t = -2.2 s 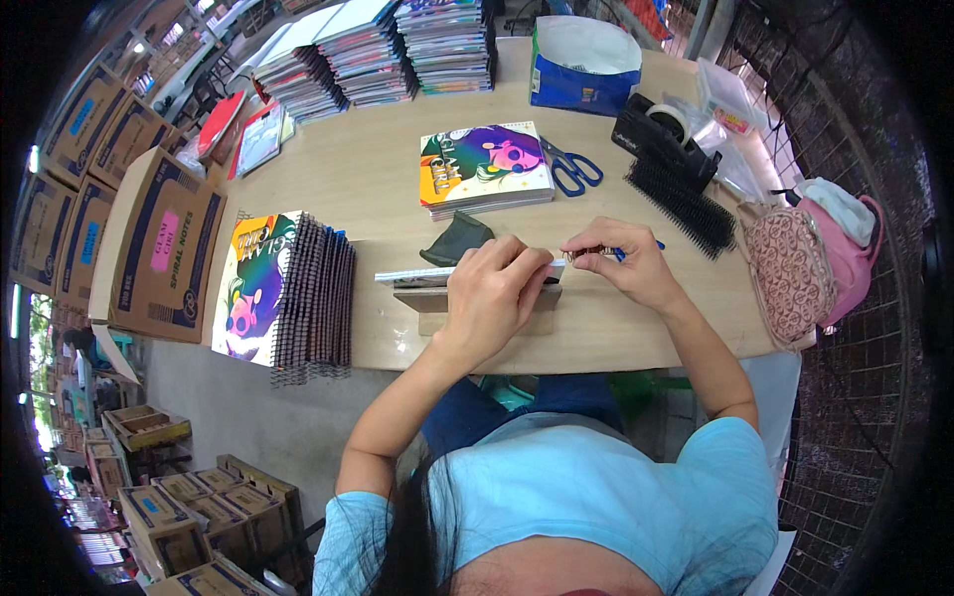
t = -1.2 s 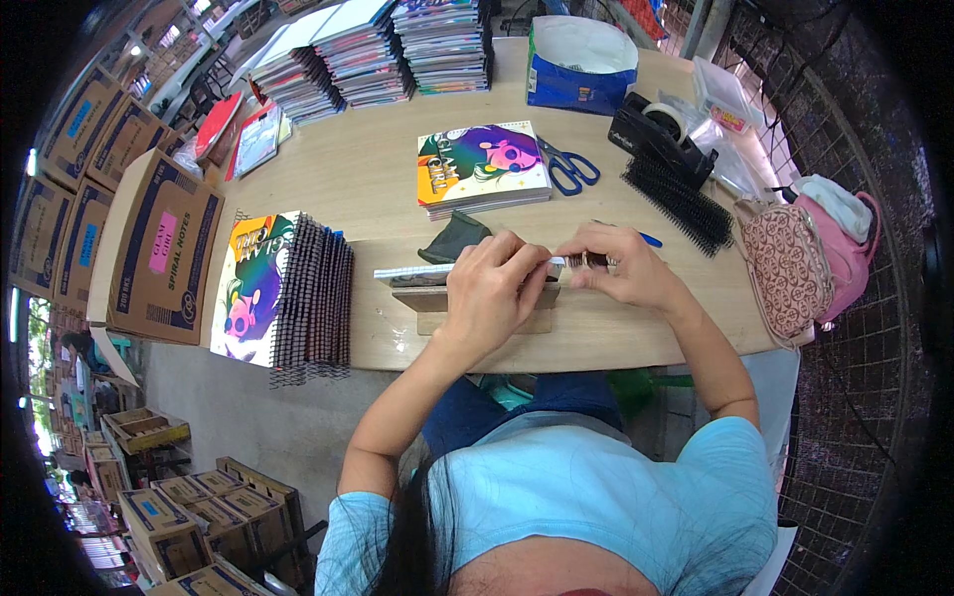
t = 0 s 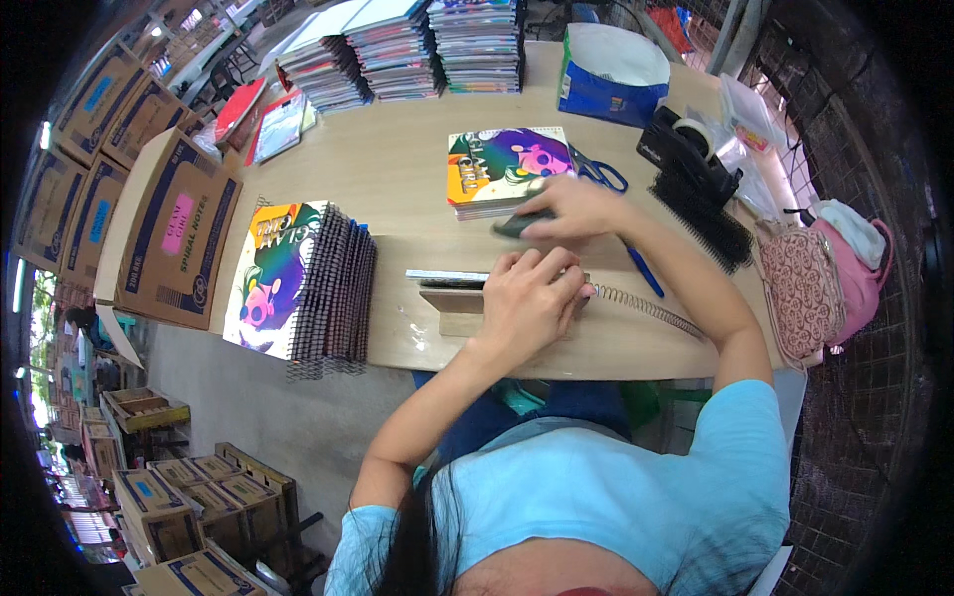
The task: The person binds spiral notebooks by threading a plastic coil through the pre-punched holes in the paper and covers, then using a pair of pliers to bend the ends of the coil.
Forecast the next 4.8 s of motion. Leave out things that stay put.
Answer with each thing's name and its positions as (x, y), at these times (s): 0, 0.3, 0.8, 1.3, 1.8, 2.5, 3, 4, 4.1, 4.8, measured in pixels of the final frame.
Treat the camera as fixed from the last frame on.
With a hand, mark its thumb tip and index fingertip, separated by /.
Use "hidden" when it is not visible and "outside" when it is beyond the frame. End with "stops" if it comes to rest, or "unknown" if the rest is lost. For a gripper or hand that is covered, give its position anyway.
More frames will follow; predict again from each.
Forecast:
colorful Glam Girl notebook: (480, 280) (504, 278) (507, 281) (530, 277) stops
black spiral coil: (641, 304) (614, 278) (604, 279) (587, 274) (597, 273) (569, 270) (555, 272) stops
dark green rubber pad: (523, 225) (586, 253) (595, 249) (557, 252) (552, 233) (512, 240) (501, 228) (497, 241) (489, 241) (506, 238)
blue-handled pliers: (638, 262) (638, 262) (638, 262) (638, 262) (638, 262) (638, 262) hidden hidden hidden (643, 196)
left hand: (585, 294)/(577, 277) (548, 285)/(541, 267) (540, 286)/(532, 247) (510, 278)/(477, 262) (516, 275)/(484, 236) (464, 275)/(445, 246) (458, 277)/(443, 260) (457, 274)/(436, 246) (458, 274)/(437, 246) (469, 268)/(448, 235)
right hand: (531, 237)/(523, 216) (598, 258)/(582, 258) (582, 249)/(561, 246) (575, 246)/(554, 247) (557, 229)/(534, 237) (524, 221)/(503, 221) (507, 198)/(485, 226) (502, 222)/(484, 231) (498, 229)/(484, 232) (621, 209)/(625, 174)

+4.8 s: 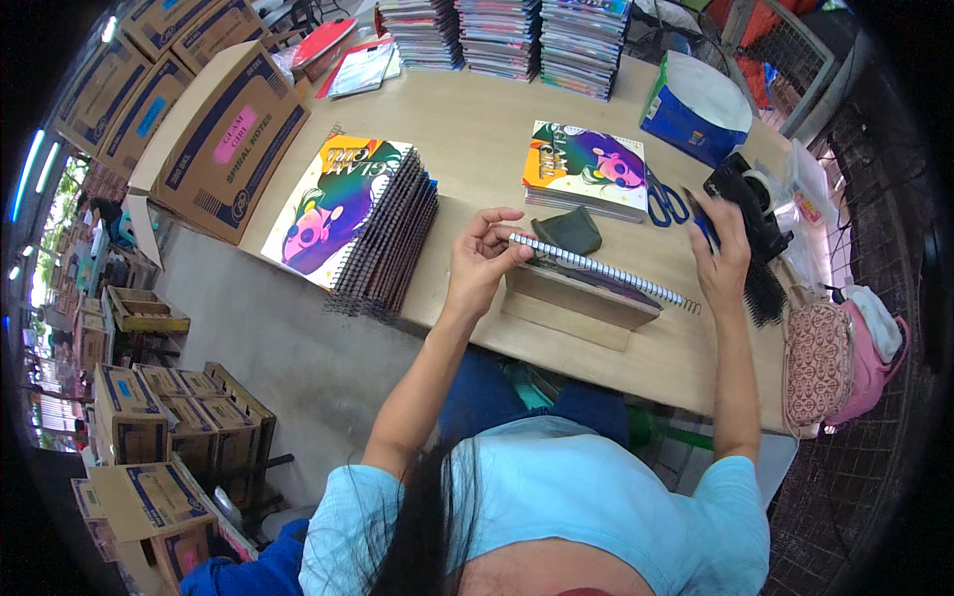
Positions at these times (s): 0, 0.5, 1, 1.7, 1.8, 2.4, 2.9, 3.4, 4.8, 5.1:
colorful Glam Girl notebook: (587, 276) (590, 276) (594, 273) (337, 195) stops
colorful Glam Girl notebook: (586, 164) (586, 164) (586, 164) (586, 164) (586, 164) (578, 146) (500, 217) (501, 228) (555, 271) (561, 273)
black spiral coil: (605, 270) (609, 269) (614, 263) (372, 213) stops
blue-handled pliers: (704, 226) (529, 217) (673, 213) (682, 272) (689, 286) stops
left hand: (531, 250)/(516, 213) (534, 250)/(519, 206) (550, 250)/(533, 202) (291, 187)/(289, 185) (293, 176)/(284, 160) (524, 153)/(511, 142) (451, 246)/(438, 220) (455, 239)/(439, 217) (510, 274)/(478, 225) (514, 282)/(453, 234)
right hand: (683, 233)/(693, 202) (557, 217)/(550, 215) (660, 233)/(665, 214) (670, 280)/(683, 246) (655, 292)/(666, 252) (641, 296)/(659, 247) (590, 235)/(584, 207) (581, 238)/(574, 214) (691, 269)/(694, 257) (737, 240)/(744, 236)

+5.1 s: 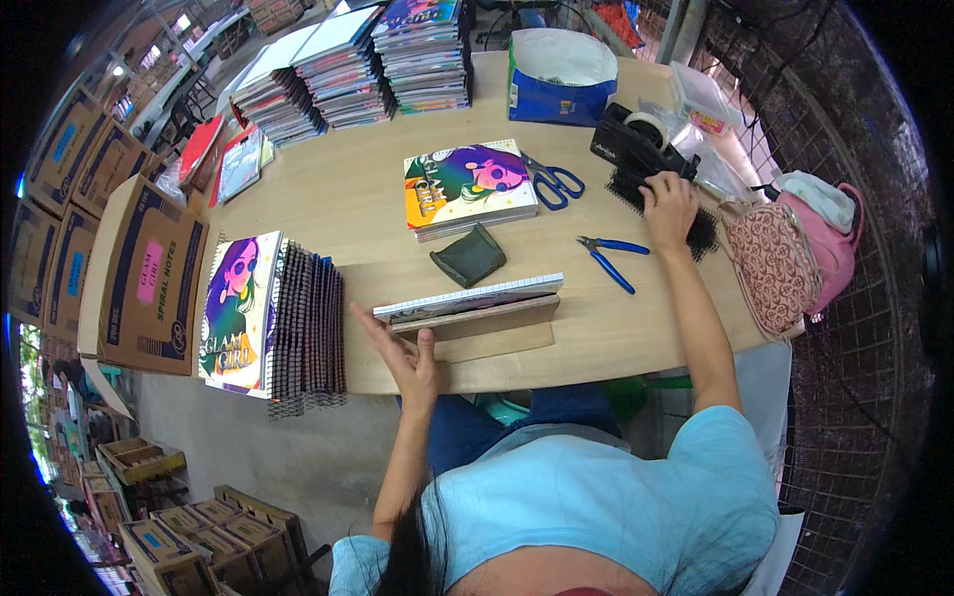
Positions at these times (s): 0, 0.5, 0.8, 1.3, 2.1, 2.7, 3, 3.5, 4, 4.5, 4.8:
colorful Glam Girl notebook: (470, 301) (451, 305) (451, 308) (451, 307) (466, 311) (471, 304) stops
black spiral coil: hidden (663, 226) (593, 263) (592, 277) (609, 290) (609, 285) (610, 290) (590, 290) (571, 292) (536, 289) (511, 288)
dark green rubber pad: (468, 256) (468, 256) (468, 256) (468, 256) (468, 256) (579, 219) (559, 268) (541, 256) (509, 270) (471, 263) (466, 255)
left hand: (428, 327)/(358, 304) (547, 288)/(545, 269) (543, 291)/(544, 277) (538, 287)/(539, 277) (567, 307)/(565, 295) (542, 300)/(528, 287) (524, 306)/(513, 291) (503, 307)/(475, 274) (473, 307)/(442, 284) (443, 304)/(408, 276) (406, 308)/(388, 297)
right hand: (645, 189)/(650, 182) (628, 221)/(618, 202) (583, 268)/(570, 257) (574, 280)/(563, 273) (495, 240)/(498, 225) (607, 216)/(569, 220) (590, 257)/(554, 256) (557, 275)/(534, 263) (518, 271)/(490, 261) (489, 268)/(469, 255) (471, 271)/(447, 261)

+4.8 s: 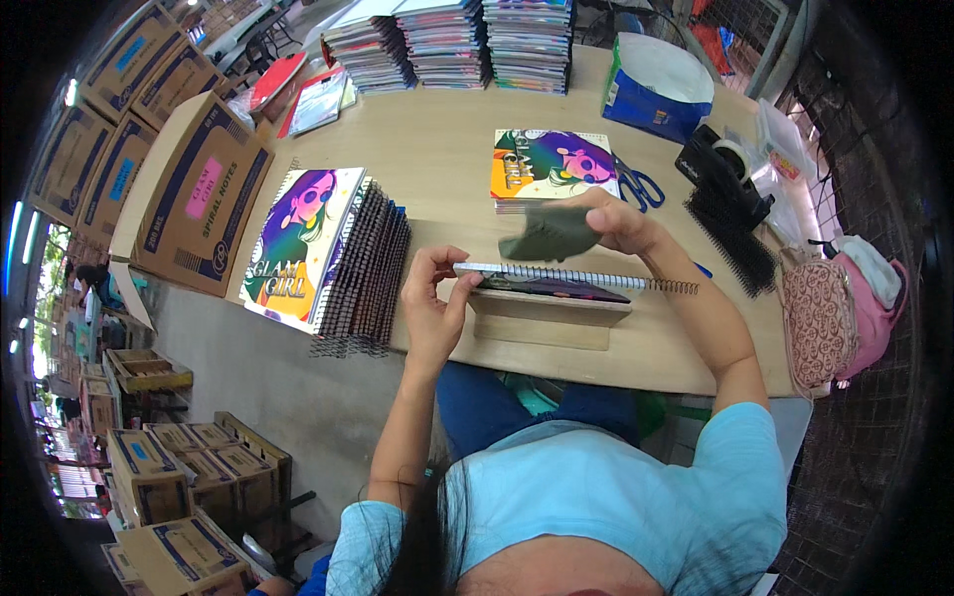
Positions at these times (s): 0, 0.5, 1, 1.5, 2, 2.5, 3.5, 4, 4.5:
colorful Glam Girl notebook: (543, 283) (549, 286) (547, 281) (549, 281) (549, 278) (376, 153) (303, 244) stops
colorful Glam Girl notebook: (555, 164) (555, 164) (555, 164) (555, 164) (555, 164) (555, 164) (555, 164) (537, 146) (462, 239)
black spiral coil: (584, 277) (565, 279) (567, 271) (567, 274) (570, 264) (509, 259) (340, 254) stops
dark green rubber pad: (550, 234) (498, 249) (530, 237) stops
blue-handled pliers: (701, 270) (686, 263) (679, 259) (454, 264) (541, 215) (657, 257) (675, 267) stops
left hand: (477, 274)/(461, 258) (479, 279)/(444, 239) (478, 269)/(469, 252) (482, 270)/(457, 226) (482, 266)/(464, 243) (235, 30)/(243, 33) (492, 189)/(460, 148) (482, 157)/(470, 150) (411, 263)/(395, 237)
right hand: (553, 251)/(528, 236) (516, 257)/(503, 238) (676, 265)/(689, 245) (499, 233)/(475, 227) (551, 223)/(552, 202) (658, 264)/(667, 242) (612, 311)/(616, 270) (634, 219)/(657, 176) (538, 245)/(533, 214)

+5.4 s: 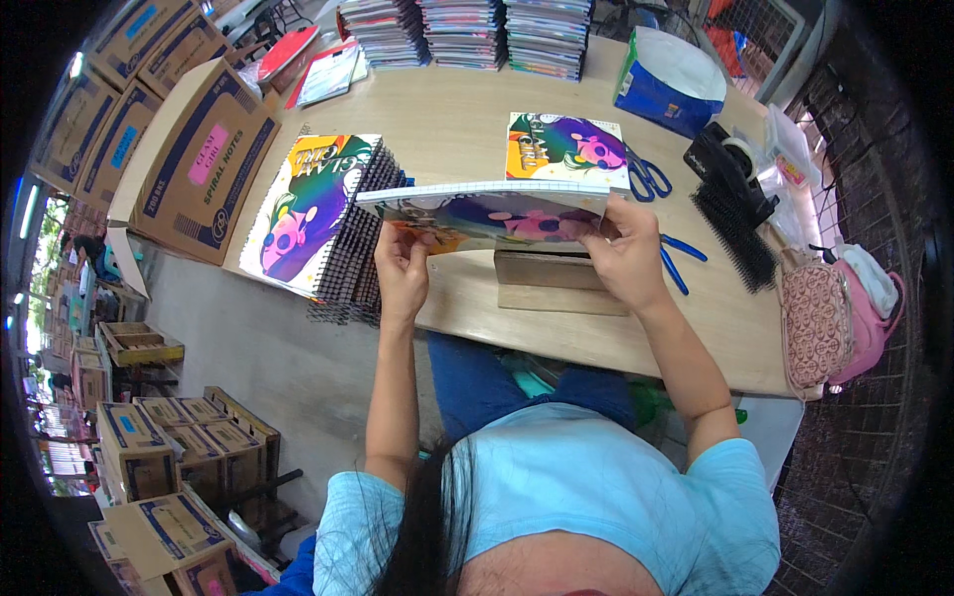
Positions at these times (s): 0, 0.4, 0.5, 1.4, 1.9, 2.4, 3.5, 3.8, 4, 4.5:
colorful Glam Girl notebook: (492, 213) (547, 232) (592, 246) (553, 248) (558, 250) (562, 261) (566, 260) (558, 256) (558, 255) (582, 257)
black spiral coil: hidden hidden hidden hidden (750, 232) (680, 291) (663, 288) (678, 299) (679, 290) (683, 289)
dark green rubber pad: (540, 216) (540, 216) (540, 216) (540, 216) (540, 216) (540, 216) (540, 216) (540, 216) (532, 223) (676, 213)
left hand: (428, 232)/(419, 215) (479, 256)/(474, 238) (506, 265)/(491, 228) (633, 263)/(642, 242) (633, 267)/(635, 258) (626, 294)/(636, 286) (640, 296)/(655, 251) (640, 296)/(656, 274) (640, 290)/(641, 276) (618, 278)/(613, 258)
right hand: (571, 231)/(567, 202) (616, 245)/(618, 221) (642, 267)/(646, 246) (733, 208)/(737, 202) (736, 204)/(728, 190) (667, 293)/(662, 281) (647, 272)/(644, 241) (586, 225)/(578, 194) (544, 245)/(518, 229) (680, 226)/(642, 209)

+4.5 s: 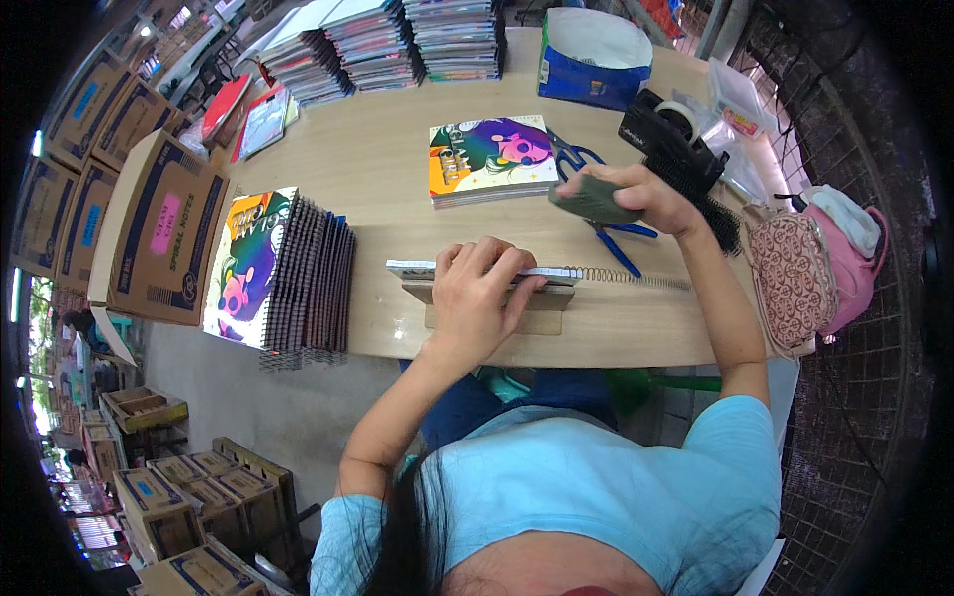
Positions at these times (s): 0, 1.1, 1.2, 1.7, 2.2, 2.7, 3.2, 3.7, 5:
black spiral coil: (619, 277) (590, 273) (578, 268) (572, 269) (530, 268) (509, 261) (507, 260) (503, 261) (489, 265)
dark green rubber pad: (595, 200) (572, 236) (534, 236) (534, 228) (478, 247) (447, 236) (459, 238) (459, 238) hidden
blue-handled pliers: (616, 240) (616, 240) (616, 240) (616, 240) (616, 240) (610, 231) (606, 226) (624, 177) (380, 250)
left hand: (543, 281)/(531, 263) (480, 272)/(455, 250) (477, 276)/(450, 261) (478, 275)/(451, 239) (429, 272)/(408, 252) (427, 274)/(388, 235) (432, 271)/(412, 237) (419, 270)/(417, 255) (426, 263)/(426, 263)
right hand: (601, 212)/(561, 202) (554, 248)/(541, 239) (551, 248)/(530, 249) (525, 246)/(502, 235) (490, 250)/(483, 238) (449, 222)/(442, 227) (570, 232)/(574, 206) (621, 193)/(623, 169) (428, 235)/(408, 234)

